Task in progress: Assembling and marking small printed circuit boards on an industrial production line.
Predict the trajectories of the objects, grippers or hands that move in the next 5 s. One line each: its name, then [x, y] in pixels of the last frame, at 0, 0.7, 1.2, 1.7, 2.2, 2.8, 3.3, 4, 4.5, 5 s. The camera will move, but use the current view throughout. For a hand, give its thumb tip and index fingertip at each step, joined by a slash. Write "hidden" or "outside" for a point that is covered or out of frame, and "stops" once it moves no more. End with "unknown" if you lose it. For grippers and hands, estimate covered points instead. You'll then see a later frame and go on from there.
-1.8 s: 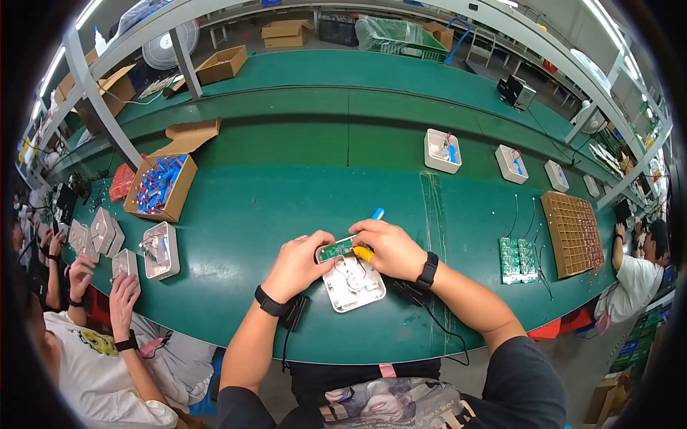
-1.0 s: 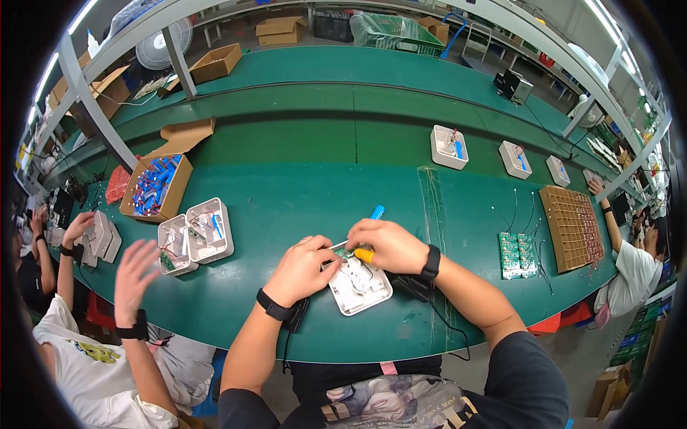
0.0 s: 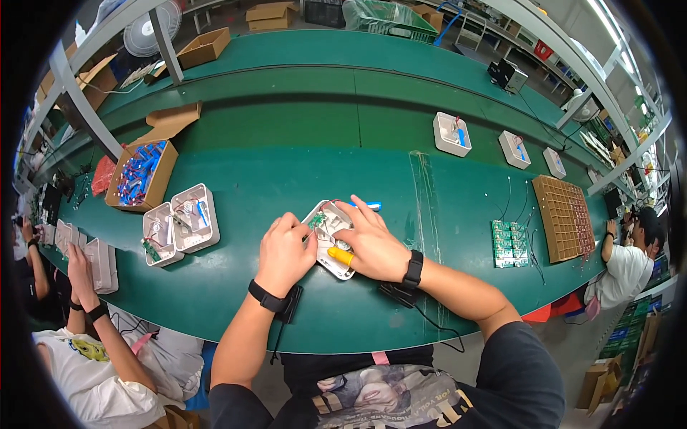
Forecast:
white plastic housing: [334, 240] [336, 243] [332, 244] [325, 244] [321, 244] [360, 174] [411, 125] [459, 134] stops
white plastic housing: [194, 219] [194, 219] [194, 219] [194, 219] [194, 219] [194, 219] [221, 214] [320, 230] [324, 241] [326, 241]
green circuit board: [316, 222] [317, 222] [317, 221] [317, 222] [332, 192] [349, 160] hidden hidden hidden hidden
blue cylindrical battery: [371, 206] [353, 207] [362, 207] [340, 224] [331, 226] [374, 164] [420, 124] [468, 134] stops
blue cylindrical battery: [203, 213] [203, 213] [203, 213] [203, 213] [203, 213] [203, 213] [231, 206] [329, 241] [333, 252] [336, 250]
right hand: [340, 253]/[338, 239] [354, 224]/[351, 207] [360, 221]/[356, 204] [348, 228]/[343, 218] [349, 235]/[341, 214] [370, 204]/[383, 167] [385, 148]/[400, 129] [347, 249]/[336, 229] [342, 260]/[329, 241] [341, 256]/[332, 240]

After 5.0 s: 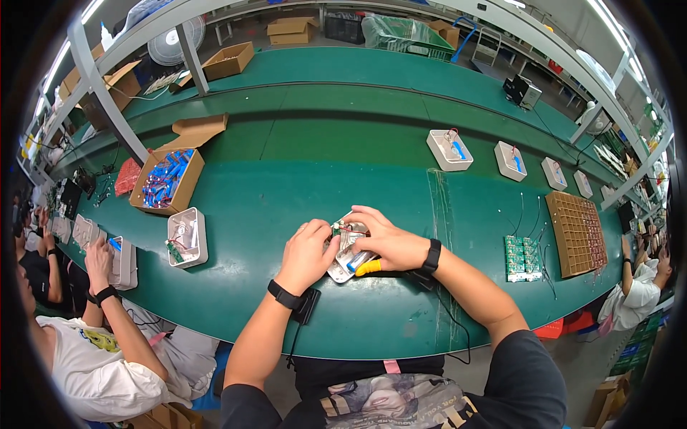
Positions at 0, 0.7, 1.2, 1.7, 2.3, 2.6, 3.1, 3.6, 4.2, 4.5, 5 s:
white plastic housing: [348, 252] [356, 246] [354, 259] [355, 252] [362, 258] [368, 272] [368, 273] [367, 273] [361, 260] stops
green circuit board: [336, 231] [343, 232] [344, 234] [355, 207] [351, 207] [346, 245] [347, 250] [352, 247] [343, 241] stops
blue cylindrical battery: [359, 260] [383, 210] [384, 208] [384, 208] [384, 208] [384, 208] [384, 208] [384, 208] [389, 233] [392, 245] [370, 255]
left hand: [337, 239]/[329, 237] [336, 236]/[336, 241] [338, 239]/[339, 237] [334, 260]/[313, 225] [342, 257]/[338, 220] [350, 262]/[345, 222] [349, 261]/[346, 235] [346, 259]/[341, 255] [338, 253]/[331, 251] stops
right hand: [362, 267]/[354, 251] [376, 212]/[377, 195] [362, 242]/[355, 233] [375, 217]/[373, 207] [376, 219]/[372, 209] [374, 243]/[366, 236] [374, 248]/[366, 243] [373, 247]/[367, 246] [389, 231]/[377, 225] [385, 242]/[375, 233] [368, 241]/[366, 234]

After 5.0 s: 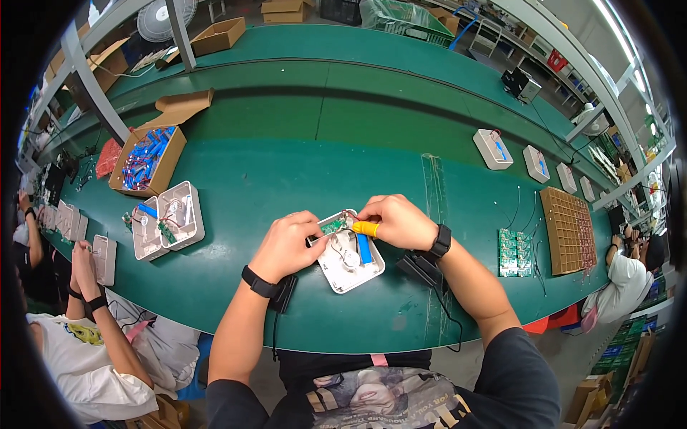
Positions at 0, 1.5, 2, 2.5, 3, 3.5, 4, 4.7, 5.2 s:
white plastic housing: [349, 252] [345, 245] [431, 131] [472, 134] stops
white plastic housing: [181, 216] [181, 216] [184, 213] [255, 189] [338, 238] [335, 240] [336, 243] [341, 245] [342, 255]
green circuit board: [166, 232] [166, 232] [174, 228] [236, 202] [326, 216] [318, 218] [318, 217] [331, 223] [334, 221]
blue cylindrical battery: [364, 248] [363, 237] [442, 132] [479, 137] stops
blue cylindrical battery: hidden hidden hidden hidden [342, 255] [334, 250] [361, 234] [365, 208] [390, 202]
left hand: [324, 240]/[318, 237] [326, 232]/[318, 221] [229, 202]/[222, 183] [272, 213]/[287, 196] [313, 222]/[317, 214] [315, 225]/[309, 218] [315, 225]/[307, 221] [324, 225]/[319, 216] [325, 223]/[311, 205]
right hand: [358, 228]/[356, 220] [380, 265]/[374, 255] [433, 147]/[433, 142] [366, 212]/[359, 197] [355, 227]/[345, 211] [338, 274]/[337, 253] [352, 246]/[349, 234] [369, 214]/[352, 202] [359, 232]/[352, 222]

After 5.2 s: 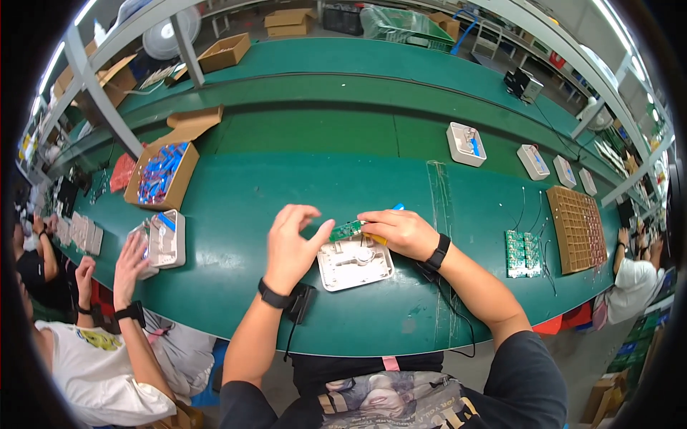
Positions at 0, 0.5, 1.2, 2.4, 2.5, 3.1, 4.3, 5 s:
white plastic housing: [355, 263] [355, 249] [364, 275] [364, 256] [363, 255] [363, 252] [359, 252] [355, 251]
white plastic housing: [167, 239] [167, 239] [167, 239] [167, 239] [167, 239] [167, 239] [167, 239] [216, 224]
green circuit board: [346, 231] [359, 203] [352, 243] [345, 233] [343, 233] [342, 232] [340, 231] [335, 235]
blue cylindrical battery: [397, 208] [397, 208] [397, 208] [388, 215] [385, 215] hidden [360, 233] [356, 246]
blue cylindrical battery: [166, 222] [166, 222] [166, 222] [166, 222] [166, 222] [166, 222] [166, 222] [220, 203]
left hand: [337, 233]/[324, 216] [337, 252]/[317, 217] [349, 255]/[344, 245] [344, 247]/[338, 244] [344, 245]/[337, 243] [342, 242]/[334, 242] [344, 241]/[337, 239] [263, 210]/[251, 198]
right hand: [371, 240]/[363, 230] [379, 213]/[377, 204] [371, 247]/[364, 240] [375, 249]/[370, 240] [376, 250]/[372, 240] [374, 238]/[368, 226] [376, 239]/[367, 228] [392, 274]/[387, 264]

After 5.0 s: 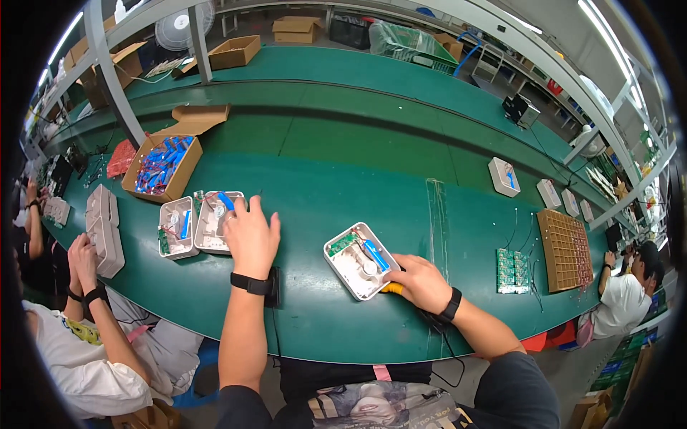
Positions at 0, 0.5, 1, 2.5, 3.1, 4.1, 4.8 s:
white plastic housing: [361, 262] [418, 148] [478, 159] stops
white plastic housing: [218, 223] [304, 225] [333, 237] [345, 269] [348, 267] [355, 278] [358, 267]
green circuit board: [199, 197] [299, 193] [342, 201] [337, 234] [349, 212] [345, 248] [342, 244]
blue cylindrical battery: [376, 255] [427, 148] [486, 162] stops
blue cylindrical battery: [227, 202] [326, 217] [348, 240] hidden hidden [376, 214] [376, 214]
left hand: [267, 214]/[257, 201] [316, 252]/[336, 239] [318, 226]/[317, 214] [333, 241]/[325, 230] [330, 272]/[323, 238] [338, 259]/[336, 251] [336, 255]/[332, 253]
right hand: [390, 287]/[386, 276] [421, 169]/[418, 164] [356, 249]/[354, 227] [356, 245]/[353, 235] [362, 228]/[361, 220] [360, 253]/[354, 248] [367, 246]/[359, 241]

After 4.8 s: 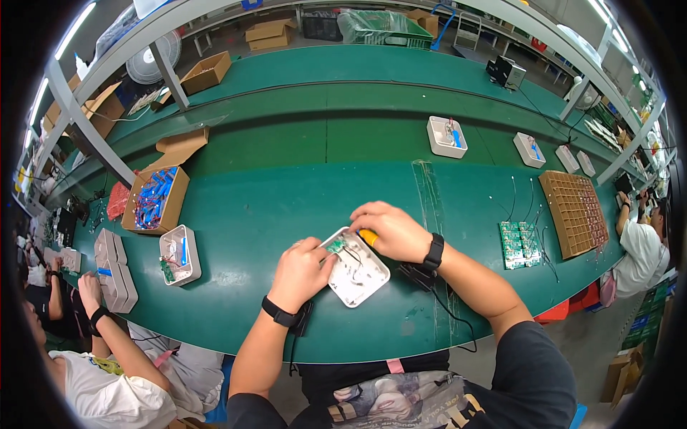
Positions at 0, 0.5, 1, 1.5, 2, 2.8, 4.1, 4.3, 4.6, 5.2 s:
white plastic housing: [354, 268] [335, 255] [337, 263] [337, 261] [333, 263] [328, 258] [406, 136] stops
white plastic housing: [179, 255] [179, 255] [179, 255] [179, 255] [179, 255] [179, 255] [322, 243] [320, 244] [317, 244] [318, 250]
green circuit board: [334, 248] [320, 238] [327, 240] [328, 239] [327, 240] [317, 237] hidden hidden hidden hidden
blue cylindrical battery: [360, 212] [360, 212] [368, 230] [355, 252] [350, 250] [341, 247] [416, 136] stops
left hand: [333, 258]/[328, 257] [320, 249]/[315, 249] [325, 252]/[321, 250] [327, 251]/[321, 250] [327, 250]/[320, 249] [245, 222]/[227, 207] [303, 232]/[301, 223] [307, 234]/[303, 225] stops
right hand: [363, 245]/[354, 240] [351, 258]/[343, 244] [371, 233]/[360, 222] [354, 249]/[349, 236] [352, 249]/[343, 235] [374, 268]/[369, 257] [343, 266]/[335, 246] [341, 269]/[333, 249] [343, 277]/[335, 259] [339, 275]/[333, 249]

